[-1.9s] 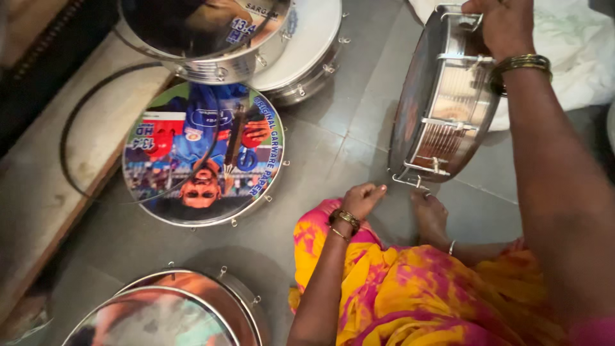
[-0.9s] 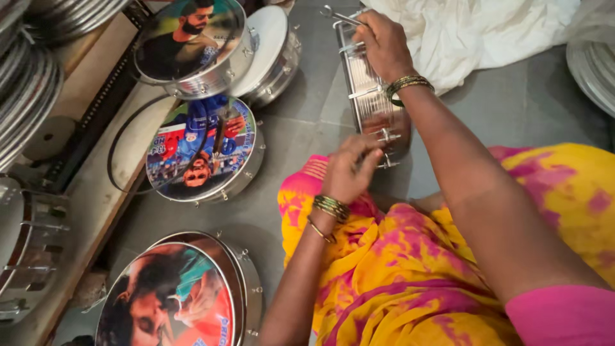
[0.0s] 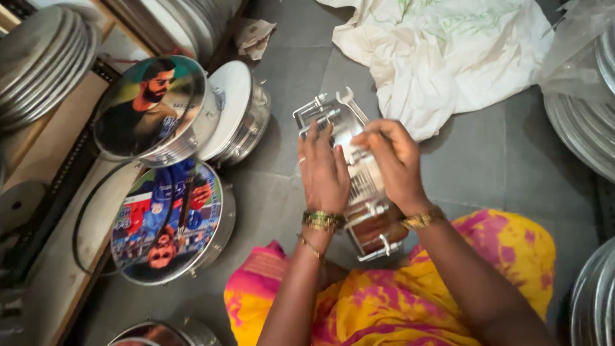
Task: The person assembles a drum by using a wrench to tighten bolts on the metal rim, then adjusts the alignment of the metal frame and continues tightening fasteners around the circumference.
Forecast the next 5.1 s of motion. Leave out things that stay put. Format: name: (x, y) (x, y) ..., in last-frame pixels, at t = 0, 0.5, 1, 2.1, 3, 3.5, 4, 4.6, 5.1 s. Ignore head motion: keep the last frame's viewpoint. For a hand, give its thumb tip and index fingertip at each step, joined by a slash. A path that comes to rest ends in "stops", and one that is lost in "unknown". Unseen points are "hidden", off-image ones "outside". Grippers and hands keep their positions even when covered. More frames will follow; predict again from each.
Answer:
steel drum with hook bolts: (354, 178) (348, 171) (343, 175) (348, 176) (336, 176) (340, 178) stops
steel open-ended wrench: (357, 113) (425, 148) (401, 149) (364, 136) (363, 131) (385, 128) (387, 153) (370, 166) (356, 154)
left hand: (339, 149)/(327, 126) (342, 139)/(324, 111) (341, 144)/(321, 115) (345, 145)/(332, 115) (333, 145)/(320, 112) (335, 145)/(322, 111) (339, 144)/(328, 112) (341, 149)/(332, 115) (349, 152)/(340, 116)
right hand: (372, 134)/(366, 126) (417, 148)/(415, 143) (401, 130)/(397, 137) (356, 127)/(358, 117) (357, 117)/(361, 98) (379, 125)/(391, 93) (384, 158)/(383, 146) (370, 168)/(377, 161) (314, 102)/(325, 111)

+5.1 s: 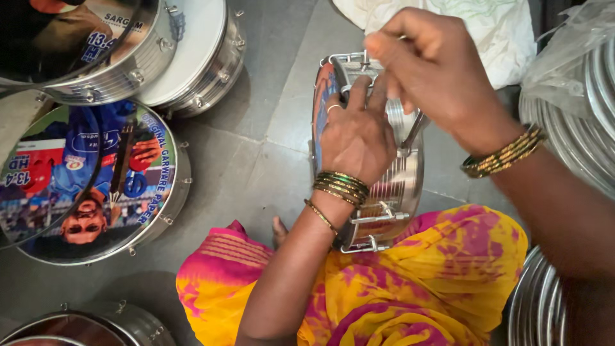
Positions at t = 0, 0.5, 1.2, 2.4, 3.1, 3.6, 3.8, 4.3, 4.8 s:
steel open-ended wrench: (415, 125) (407, 173) (451, 171) (396, 97) (415, 187) (416, 107) (413, 106) (407, 174) (418, 103)
left hand: (384, 122)/(382, 74) (377, 109)/(371, 67) (369, 109)/(364, 74) (366, 114)/(363, 73) (372, 110)/(378, 73) stops
right hand: (374, 45)/(379, 62) (405, 165)/(398, 166) (467, 173)/(482, 167) (387, 76)/(379, 70) (409, 205)/(412, 202) (416, 85)/(409, 74) (409, 86)/(402, 76) (410, 207)/(419, 213) (420, 80)/(414, 67)

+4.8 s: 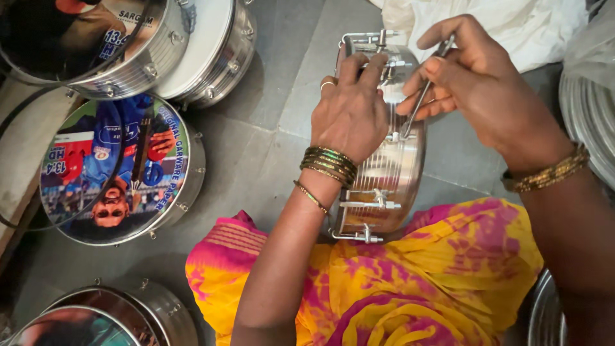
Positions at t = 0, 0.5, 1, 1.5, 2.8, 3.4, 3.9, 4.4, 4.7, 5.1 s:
steel open-ended wrench: (426, 86) (419, 101) (441, 159) (412, 92) (437, 91) (410, 88) (408, 175) (430, 92) (415, 97) (425, 182)
right hand: (428, 62)/(422, 46) (419, 80)/(420, 69) (444, 167)/(446, 183) (411, 70)/(403, 57) (448, 65)/(448, 53) (405, 64)/(397, 50) (394, 200)/(402, 203) (440, 67)/(432, 50) (419, 71)/(414, 54) (416, 194)/(415, 206)

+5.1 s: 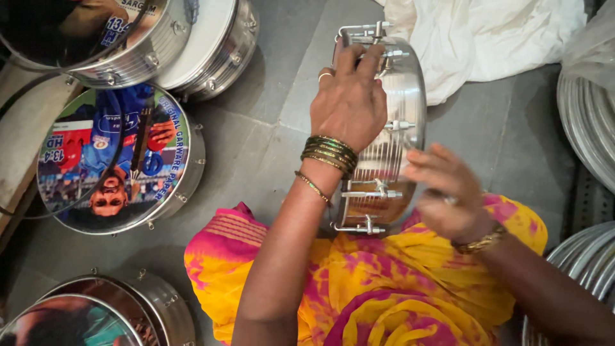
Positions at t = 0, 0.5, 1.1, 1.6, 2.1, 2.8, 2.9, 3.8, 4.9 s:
steel drum with hook bolts: (381, 133) (381, 135) (379, 134) (387, 134) (395, 129) (399, 139) (401, 138) (388, 136) (373, 126)
steel open-ended wrench: (430, 173) (442, 80) (432, 103) (425, 170) hidden hidden hidden hidden hidden
steel hook bolt: hidden hidden hidden hidden hidden hidden hidden (398, 128) (375, 132)
left hand: (374, 85)/(380, 46) (376, 88)/(382, 48) (376, 88)/(381, 45) (384, 93)/(386, 51) (387, 91)/(390, 51) (386, 85)/(393, 48) (383, 86)/(392, 50) (367, 106)/(338, 66) (357, 142)/(347, 129)
right hand: (421, 185)/(420, 197) (451, 46)/(456, 19) (430, 94)/(430, 71) (419, 151)/(423, 147) (477, 89)/(469, 82) (431, 153)/(424, 113) (438, 148)/(427, 117) (411, 135)/(413, 116) (412, 141)/(408, 115)

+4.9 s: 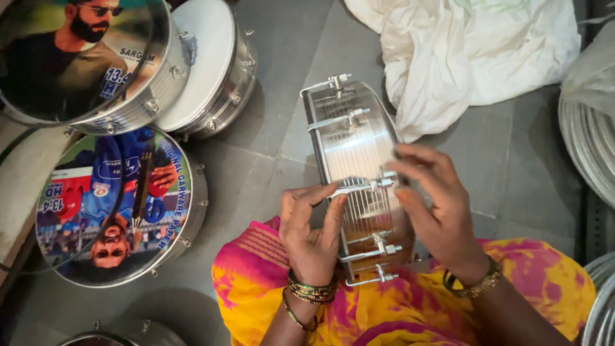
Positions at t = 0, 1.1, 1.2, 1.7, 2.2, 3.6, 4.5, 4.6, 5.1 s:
steel hook bolt: (361, 187) (362, 189) (362, 189) (362, 187) (362, 190) (411, 181) (393, 214) (388, 218) (458, 150)
left hand: (343, 198)/(332, 186) (347, 199)/(335, 186) (346, 199)/(333, 184) (346, 198)/(331, 184) (350, 199)/(337, 185) (348, 201)/(342, 186) (351, 197)/(350, 178) (354, 197)/(353, 179) (375, 221)/(358, 193)
right hand: (399, 194)/(394, 170) (395, 194)/(390, 178) (403, 195)/(389, 191) (414, 194)/(416, 161) (400, 189)/(393, 175) (432, 177)/(433, 167) (387, 255)/(393, 244) (374, 251)/(373, 242) (453, 134)/(455, 120)

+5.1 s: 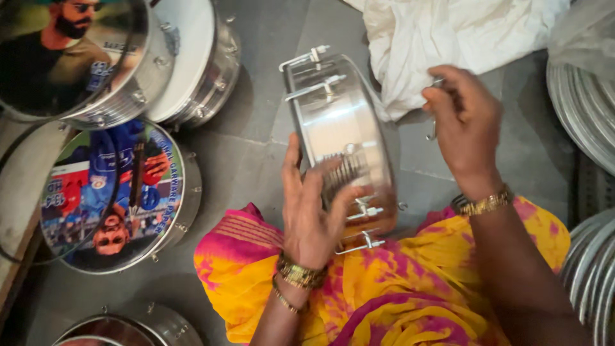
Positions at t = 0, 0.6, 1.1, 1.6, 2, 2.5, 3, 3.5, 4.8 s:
steel drum with hook bolts: (341, 149) (343, 138) (350, 139) (344, 142) (348, 142) (350, 144) (347, 148) (359, 148) (373, 167)
steel open-ended wrench: hidden hidden hidden (421, 148) (439, 148) (433, 171) (390, 175) (401, 206) (407, 246)
steel hook bolt: (434, 111) hidden hidden (416, 191) (416, 191) (416, 191) (416, 191) hidden hidden
left hand: (354, 188)/(335, 162) (380, 213)/(350, 197) (376, 213)/(360, 191) (367, 206)/(353, 194) (367, 209)/(349, 203) (368, 212)/(356, 206) (362, 218)/(355, 213) (365, 226)/(363, 214) (389, 129)/(385, 128)
right hand: (432, 96)/(434, 81) (401, 179)/(403, 176) (372, 220)/(357, 203) (417, 155)/(414, 162) (440, 149)/(428, 152) (422, 172)/(431, 129) (382, 163)/(378, 139) (398, 198)/(403, 179) (392, 252)/(387, 244)

